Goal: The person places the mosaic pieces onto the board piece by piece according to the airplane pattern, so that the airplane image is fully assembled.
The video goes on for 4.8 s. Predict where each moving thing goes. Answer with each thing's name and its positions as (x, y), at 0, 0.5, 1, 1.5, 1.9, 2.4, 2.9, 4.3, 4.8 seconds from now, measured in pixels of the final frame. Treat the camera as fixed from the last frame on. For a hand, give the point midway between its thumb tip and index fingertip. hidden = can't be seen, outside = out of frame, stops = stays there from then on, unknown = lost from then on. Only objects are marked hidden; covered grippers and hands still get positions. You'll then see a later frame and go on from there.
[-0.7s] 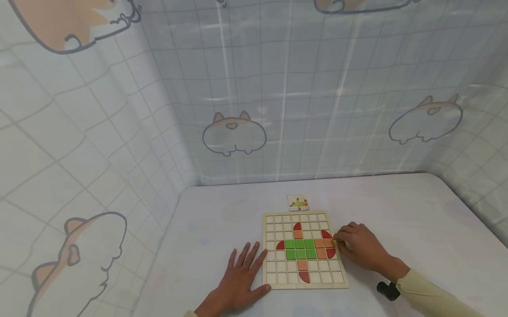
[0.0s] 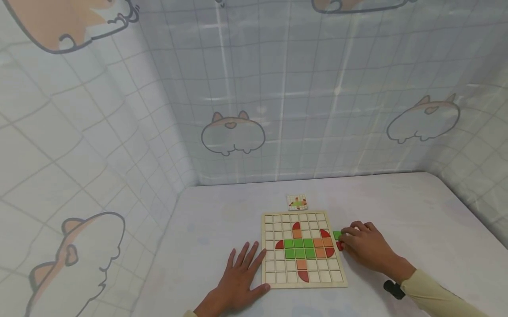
green square mosaic tile: (337, 235) (340, 228) (341, 230) (325, 237) (306, 245) (282, 256) stops
right hand: (337, 246) (337, 234) (335, 236) (317, 242) (296, 250) (274, 261) (273, 260) (311, 256) (330, 248)

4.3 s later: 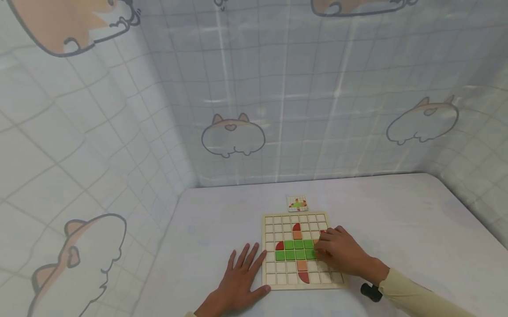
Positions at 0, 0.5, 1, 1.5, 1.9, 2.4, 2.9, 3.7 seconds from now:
red quarter-circle mosaic tile: hidden hidden (341, 245) (344, 247) (345, 244) (332, 236) (313, 244) (279, 251)
right hand: (311, 257) (330, 249) (337, 250) (339, 254) (340, 250) (325, 242) (305, 250) (273, 254)

